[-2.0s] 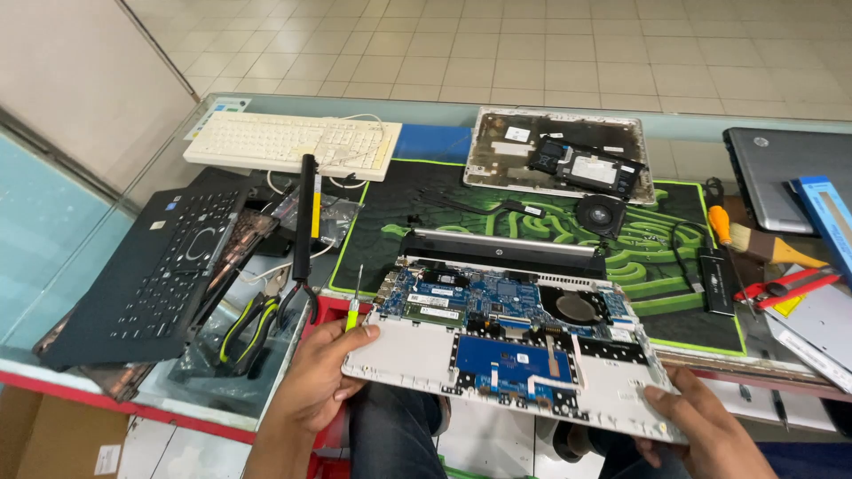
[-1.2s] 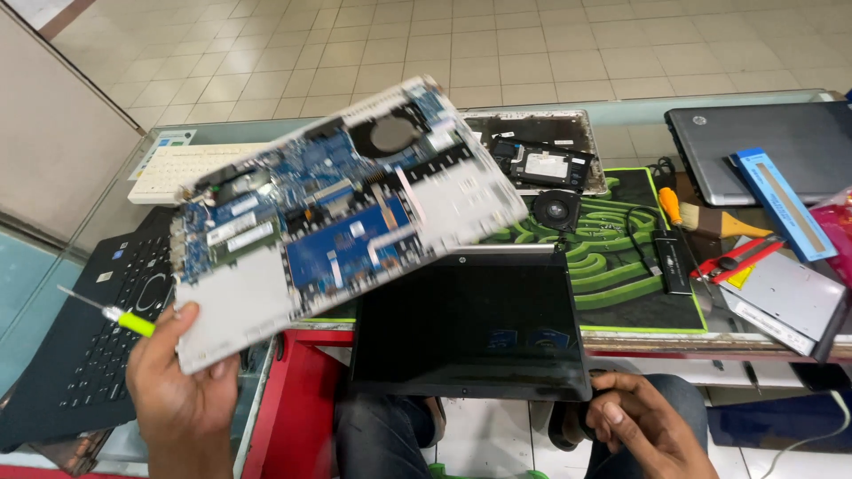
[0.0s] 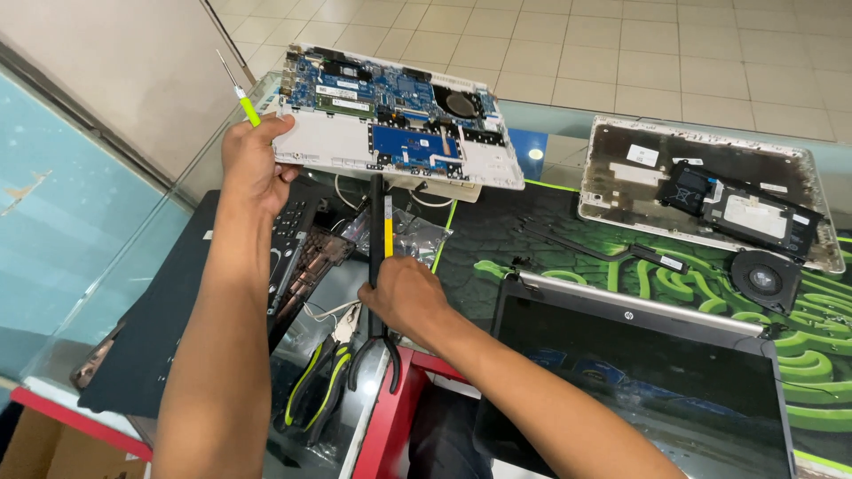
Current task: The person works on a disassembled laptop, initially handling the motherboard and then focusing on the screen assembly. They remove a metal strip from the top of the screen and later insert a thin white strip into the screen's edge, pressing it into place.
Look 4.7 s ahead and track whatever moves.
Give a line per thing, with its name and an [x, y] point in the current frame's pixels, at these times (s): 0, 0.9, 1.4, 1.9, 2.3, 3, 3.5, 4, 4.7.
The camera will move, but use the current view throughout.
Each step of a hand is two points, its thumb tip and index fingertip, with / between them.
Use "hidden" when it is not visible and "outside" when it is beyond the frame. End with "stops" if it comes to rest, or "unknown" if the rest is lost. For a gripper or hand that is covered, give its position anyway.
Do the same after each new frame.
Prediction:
laptop base with blue motherboard: [393, 120] [416, 150] [400, 153] stops
laptop screen assembly: [639, 386] [629, 390] [586, 390] [610, 465] outside outside outside outside outside
green screwdriver: [245, 101] [303, 131] [448, 256] [471, 389] outside [616, 344] [581, 354] stops
silver hinge cover strip: [639, 303] [634, 304] [602, 296] [635, 350] outside outside outside outside outside
long black bar with yellow label: [379, 246] [368, 265] stops
left hand: [292, 116]/[287, 124] [307, 141]/[304, 142] [468, 269]/[445, 257] [508, 400]/[485, 426] outside [662, 417]/[637, 398] outside outside outside
right hand: [366, 285]/[390, 287] [473, 377]/[476, 372] outside outside outside outside outside outside outside

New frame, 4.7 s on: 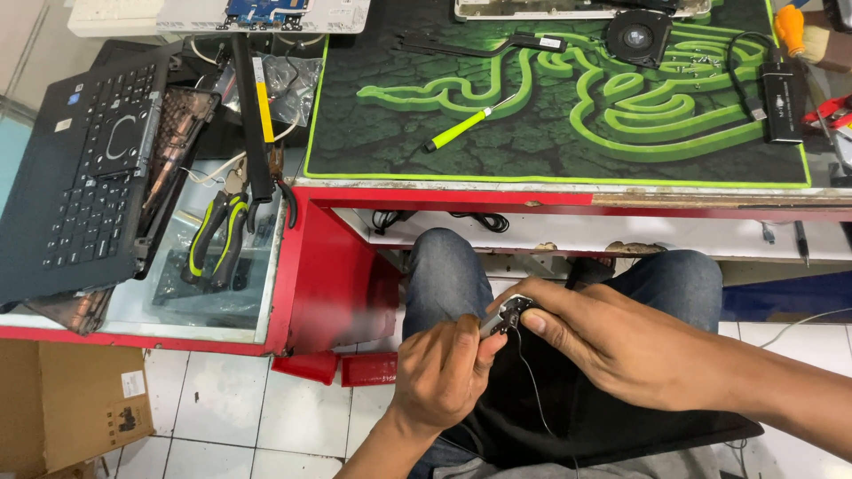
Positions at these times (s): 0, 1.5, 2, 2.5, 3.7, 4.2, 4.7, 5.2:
laptop screen assembly: [572, 399] [606, 448] outside outside outside outside outside outside
silver hinge cover strip: [490, 325] [578, 398] outside outside outside outside outside outside
left hand: [502, 344]/[477, 322] [577, 421]/[564, 373] outside/[646, 473] outside outside outside outside outside
right hand: [525, 320]/[505, 322] [663, 413]/[590, 370] outside/[653, 459] outside outside outside outside outside

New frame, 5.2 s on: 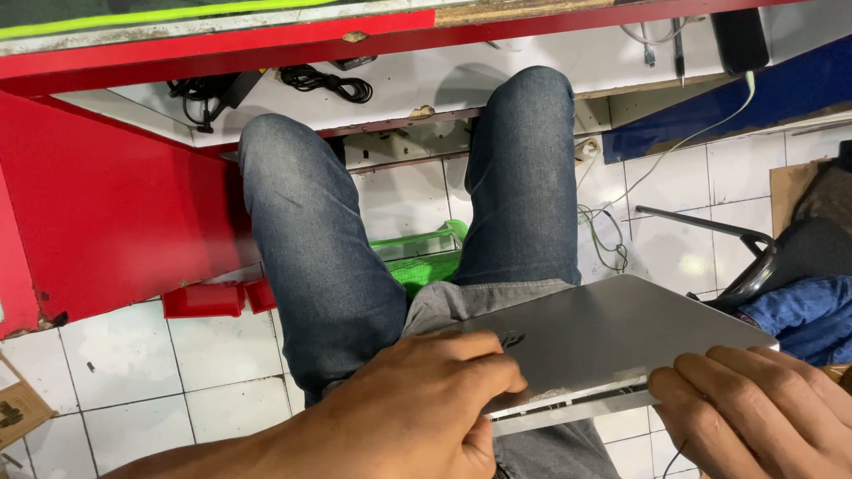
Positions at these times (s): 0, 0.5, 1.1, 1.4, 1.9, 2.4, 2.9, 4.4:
laptop screen assembly: [572, 353] [560, 348] [560, 346] [556, 339] [472, 294] [433, 284] stops
silver hinge cover strip: [566, 414] [543, 411] [549, 405] [552, 386] [474, 226] [426, 183] [420, 174] [408, 162]
left hand: [466, 420]/[519, 390] [456, 416]/[514, 398] [449, 412]/[523, 389] [481, 397]/[499, 386] [364, 282]/[403, 233] [362, 195]/[366, 183] [337, 186]/[346, 179] [319, 169]/[331, 160]
right hand: [679, 393]/[670, 388] [637, 460]/[634, 384] [666, 440]/[649, 375] [680, 351]/[667, 339] [570, 225]/[577, 187] [490, 188]/[497, 171] [484, 167]/[490, 166] [505, 145]/[494, 152]

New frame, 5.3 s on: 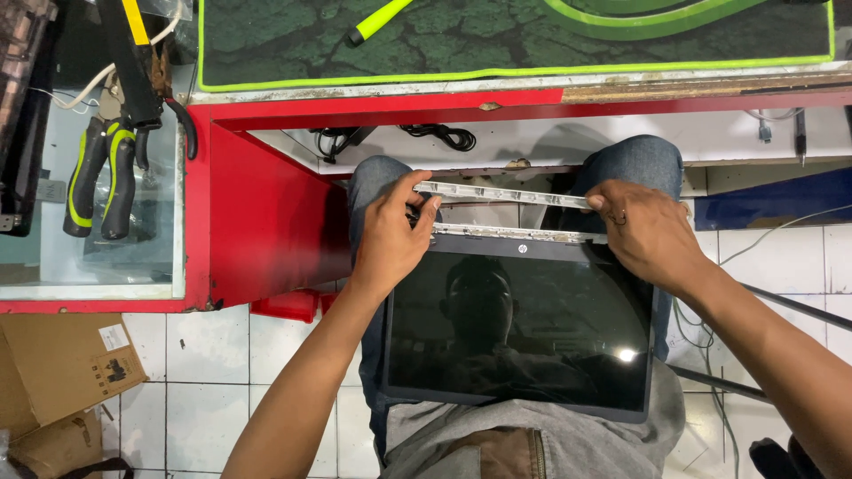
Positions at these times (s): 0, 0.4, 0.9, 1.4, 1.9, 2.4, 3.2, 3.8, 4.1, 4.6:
silver hinge cover strip: [506, 196] [530, 233] [542, 292] [565, 328] [573, 340] [574, 340] [540, 373] [515, 373] [496, 374] [275, 374]
left hand: [436, 201]/[431, 176] [442, 235]/[434, 201] [439, 307]/[438, 293] [442, 347]/[445, 349] [461, 385]/[444, 371] [438, 394]/[418, 391] [457, 378]/[458, 422] [448, 378]/[454, 409] [415, 395]/[422, 424] [220, 395]/[203, 406]
right hand: [608, 198]/[596, 208] [600, 258]/[603, 250] [666, 323]/[652, 288] [690, 345]/[672, 319] [689, 352]/[669, 335] [679, 352]/[700, 365] [654, 382]/[637, 338] [630, 393]/[618, 346] [611, 384]/[596, 338] [415, 346]/[361, 321]

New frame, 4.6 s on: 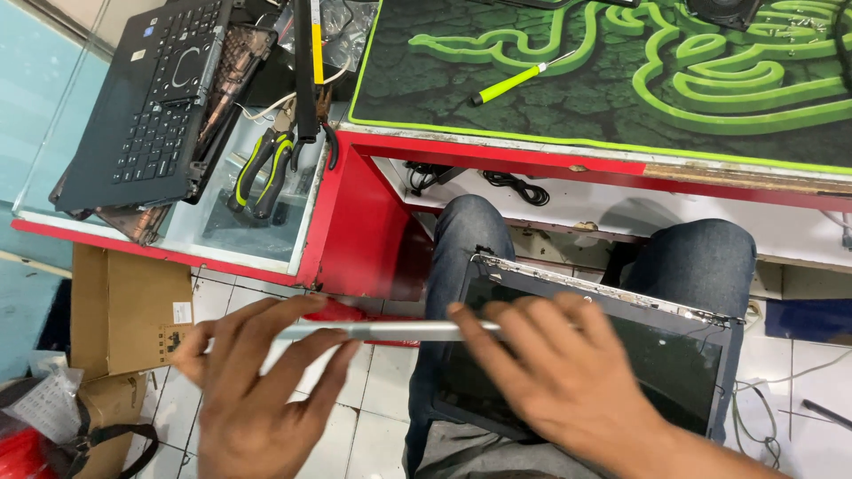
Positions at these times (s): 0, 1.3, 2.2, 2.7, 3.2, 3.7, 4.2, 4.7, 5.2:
silver hinge cover strip: [393, 330] [321, 301] [368, 343] [403, 335] [414, 351] [448, 317] [419, 239] [485, 46] outside
left hand: [353, 334]/[341, 338] [398, 319]/[413, 325] [325, 317]/[345, 288] [264, 295]/[297, 265] [256, 243]/[281, 260] [354, 259]/[364, 271] [446, 291]/[465, 302] [440, 147]/[435, 137] [429, 62]/[431, 39]
right hand: [501, 337]/[461, 307] [465, 341]/[447, 310] [528, 364]/[505, 327] [554, 362]/[536, 324] [555, 397]/[510, 416] [552, 390]/[501, 388] [538, 375]/[495, 361] [679, 351]/[648, 337] [690, 321]/[669, 312]

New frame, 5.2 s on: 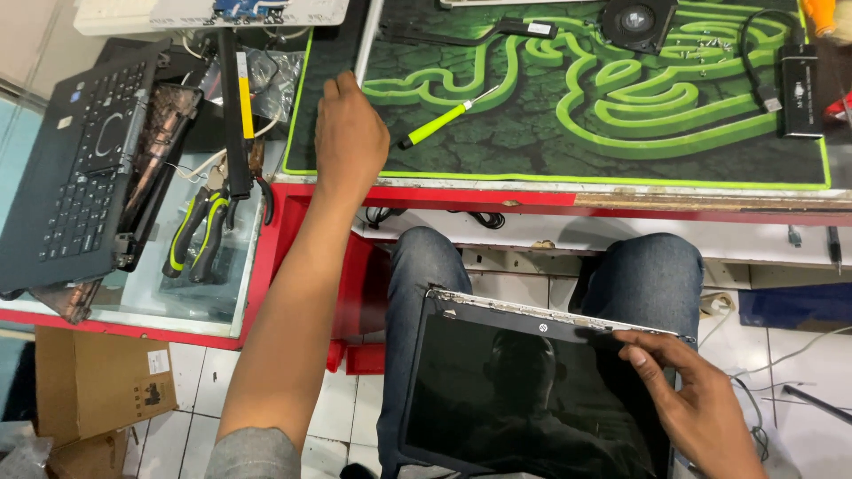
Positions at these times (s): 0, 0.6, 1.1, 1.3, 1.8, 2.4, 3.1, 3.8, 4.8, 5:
laptop screen assembly: [539, 397] [539, 397] [539, 397] [540, 401] [538, 400] [539, 399] [538, 407] [649, 416] [485, 424] [473, 424]
green screwdriver: [442, 121] [442, 121] [463, 132] [484, 159] [475, 149] [457, 121] [444, 121] stops
silver hinge cover strip: [369, 33] [368, 63] [368, 93] stops
left hand: [357, 111]/[358, 89] [368, 94]/[363, 56] [441, 141]/[439, 142] [465, 167]/[463, 165] [464, 155]/[467, 148] [456, 142]/[458, 117] [522, 332]/[529, 322] [524, 337]/[516, 322] [465, 469]/[462, 387] [431, 448]/[438, 376]
right hand: [633, 350]/[616, 340] [776, 355]/[751, 370] [738, 377]/[735, 376] [681, 371]/[684, 362] [675, 360]/[679, 360] [675, 364]/[682, 359] outside outside [516, 478]/[498, 384] [498, 466]/[480, 368]

